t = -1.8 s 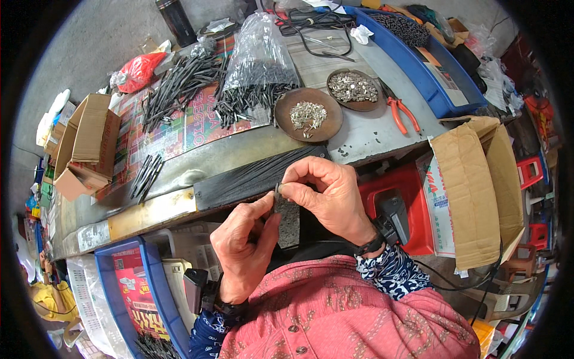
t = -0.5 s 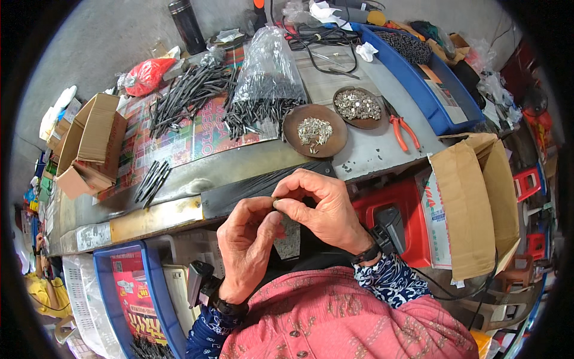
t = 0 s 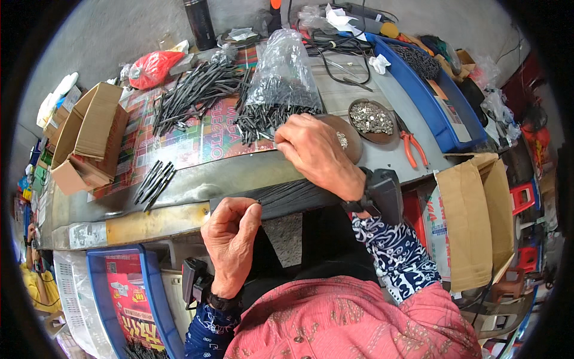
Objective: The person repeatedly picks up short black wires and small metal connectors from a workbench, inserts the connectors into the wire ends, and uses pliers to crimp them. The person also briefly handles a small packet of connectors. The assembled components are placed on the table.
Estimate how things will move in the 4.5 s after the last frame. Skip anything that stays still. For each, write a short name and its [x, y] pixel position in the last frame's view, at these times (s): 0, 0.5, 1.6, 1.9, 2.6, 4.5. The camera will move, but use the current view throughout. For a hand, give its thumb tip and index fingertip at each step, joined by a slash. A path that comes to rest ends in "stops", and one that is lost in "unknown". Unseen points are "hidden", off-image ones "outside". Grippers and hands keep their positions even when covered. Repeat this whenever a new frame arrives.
red-handled pliers: [406, 137] [406, 137] [406, 137] [406, 137] [406, 137] [346, 165]
long black rod: [259, 205] [259, 206] [294, 228] [294, 228] [296, 231] [281, 184]
short black tip piece: hidden hidden [299, 220] [300, 221] [299, 225] [286, 175]
left hand: [257, 206]/[257, 208] [257, 208]/[256, 210] [289, 230]/[289, 231] [290, 232]/[289, 231] [293, 234]/[291, 236] [281, 185]/[283, 185]
right hand: [281, 143]/[283, 140] [276, 134]/[280, 134] [305, 207]/[301, 199] [305, 209]/[301, 201] [300, 215]/[304, 213] [346, 183]/[354, 166]

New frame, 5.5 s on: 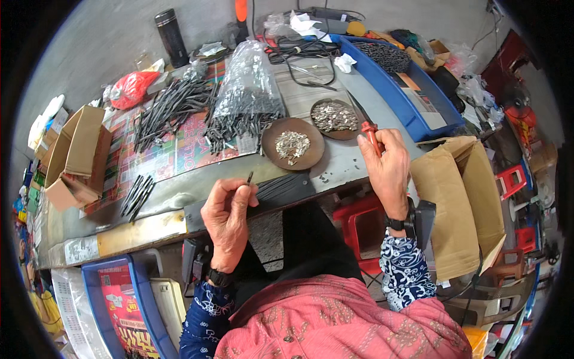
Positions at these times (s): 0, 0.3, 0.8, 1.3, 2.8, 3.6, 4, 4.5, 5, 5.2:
long black rod: [248, 184] [253, 193] [263, 202] [264, 207] [270, 222] [261, 220] stops
short black tip piece: [250, 177] [256, 184] [267, 193] [270, 196] [275, 205] [266, 204] [263, 204] [264, 201] [262, 204] [261, 205]
small metal rivet: hidden hidden hidden hidden [271, 224] [264, 220] [263, 219] stops
left hand: [246, 186]/[247, 187] [251, 194]/[252, 197] [260, 203]/[260, 204] [265, 213]/[261, 207] [266, 228]/[268, 217] [257, 225]/[258, 216] [254, 227]/[255, 217] [256, 225]/[257, 217] [254, 227]/[255, 218] [250, 229]/[251, 220]
right hand: [361, 139]/[374, 143] [374, 140]/[384, 141] [345, 145]/[354, 129] [337, 145]/[343, 128] [275, 225]/[279, 215] [267, 221]/[276, 212] [264, 220]/[272, 212] [258, 215]/[272, 216] [266, 201]/[278, 160] [248, 220]/[258, 169]

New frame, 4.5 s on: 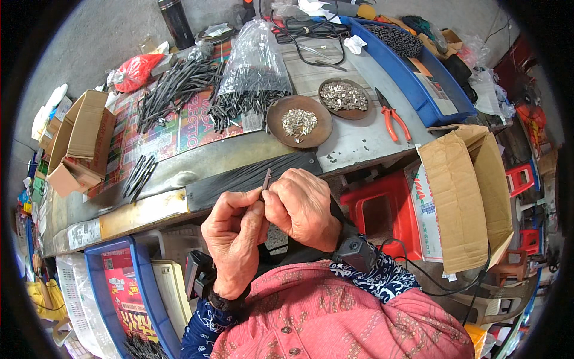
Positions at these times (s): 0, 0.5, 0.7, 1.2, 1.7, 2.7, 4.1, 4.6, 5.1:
long black rod: [262, 197] [260, 199] [259, 197] [247, 202] [247, 191] [247, 172] hidden hidden hidden
short black tip piece: [267, 179] [265, 182] [263, 183] [252, 187] [265, 172] [254, 163] hidden hidden hidden
small metal rivet: [265, 196] [264, 195] [261, 198] [250, 199] hidden hidden hidden hidden hidden
left hand: [258, 203]/[259, 195] [255, 205]/[257, 196] [251, 207]/[252, 198] [244, 209]/[245, 200] [254, 205]/[253, 196] [233, 183]/[238, 173] [160, 138]/[157, 137] [164, 114]/[167, 110] [182, 115]/[177, 115]
right hand: [261, 193]/[275, 194] [269, 179]/[283, 136] [249, 198]/[261, 145] [248, 204]/[266, 186] [251, 183]/[269, 190] [280, 161]/[292, 168] [307, 150]/[309, 145] stops

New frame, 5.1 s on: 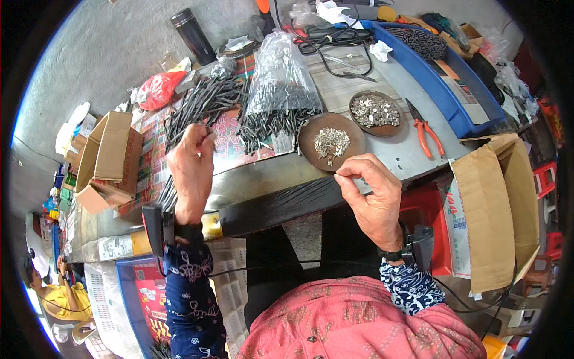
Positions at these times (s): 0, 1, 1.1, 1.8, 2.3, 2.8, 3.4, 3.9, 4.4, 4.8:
long black rod: [208, 132] [291, 232] [291, 232] [289, 225] [292, 224] [295, 225] [300, 221] [280, 213] [264, 214] [260, 213]
small metal connector: [335, 174] [291, 222] [290, 222] [289, 220] [292, 222] [296, 222] hidden hidden hidden hidden
left hand: [211, 138]/[205, 138] [295, 238]/[296, 230] [295, 236]/[296, 230] [292, 234]/[285, 223] [294, 235]/[288, 224] [298, 237]/[293, 227] [303, 230]/[301, 221] [280, 217]/[279, 220] [264, 217]/[260, 224] [259, 218]/[259, 221]
right hand: [339, 175]/[343, 170] [306, 221]/[297, 217] [306, 221]/[297, 217] [300, 220]/[295, 215] [299, 221]/[299, 214] [301, 222]/[303, 210] [305, 223]/[304, 214] [291, 177]/[295, 171] [271, 146]/[274, 149] [270, 150]/[272, 152]

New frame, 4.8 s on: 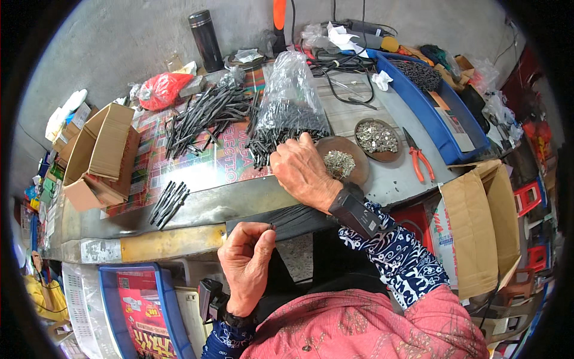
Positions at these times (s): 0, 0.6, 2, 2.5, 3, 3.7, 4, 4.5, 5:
red-handled pliers: [416, 153] [416, 153] [416, 153] [416, 153] [413, 154] [388, 166] [337, 203] [381, 199] [416, 149]
long black rod: [273, 227] [284, 240] [305, 250] [305, 248] [288, 223] [290, 210] [294, 211] [296, 210] [290, 215]
short black tip piece: hidden [298, 212] [307, 246] [305, 243] [290, 216] [293, 202] [297, 204] [299, 203] [293, 207]
left hand: [273, 231]/[271, 234] [282, 245]/[284, 244] [302, 256]/[301, 255] [303, 252]/[300, 256] [289, 225]/[288, 224] [290, 213]/[291, 211] [292, 215]/[292, 214] [294, 213]/[294, 214] [289, 217]/[291, 217]
right hand: [278, 166]/[279, 168] [303, 218]/[302, 210] [304, 238]/[312, 229] [303, 240]/[307, 232] [405, 158]/[415, 147] [391, 182]/[403, 164] [341, 211]/[348, 200] [349, 209]/[354, 197] [407, 157]/[417, 159]

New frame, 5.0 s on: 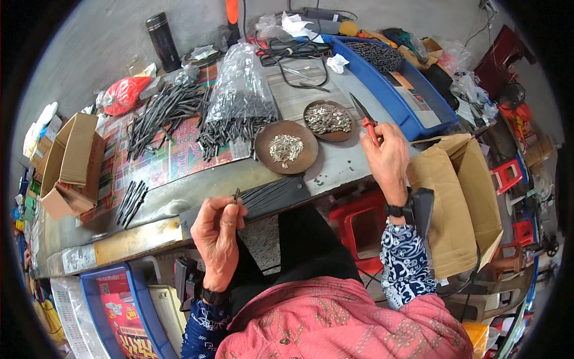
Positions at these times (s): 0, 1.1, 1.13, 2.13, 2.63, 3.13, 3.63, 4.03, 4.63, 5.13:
long black rod: [235, 202] [252, 211] [251, 211] [257, 224] [259, 227] [258, 228] [254, 228] [255, 226] [255, 223] [248, 231]
short black tip piece: [238, 194] [256, 196] [255, 196] [260, 208] [263, 210] [267, 214] [259, 212] [259, 209] [259, 211] [251, 217]
left hand: [234, 204]/[237, 204] [249, 217]/[249, 205] [249, 217]/[248, 205] [253, 231]/[254, 221] [255, 234]/[257, 222] [254, 234]/[253, 228] [251, 235]/[251, 225] [253, 234]/[252, 225] [251, 236]/[249, 226] [245, 239]/[244, 230]
right hand: [361, 135]/[373, 136] [337, 143]/[342, 132] [337, 143]/[342, 132] [267, 227]/[267, 218] [263, 229]/[268, 216] [266, 226]/[281, 210] [259, 228]/[267, 219] [255, 223]/[261, 215] [247, 230]/[258, 180] [242, 236]/[257, 218]

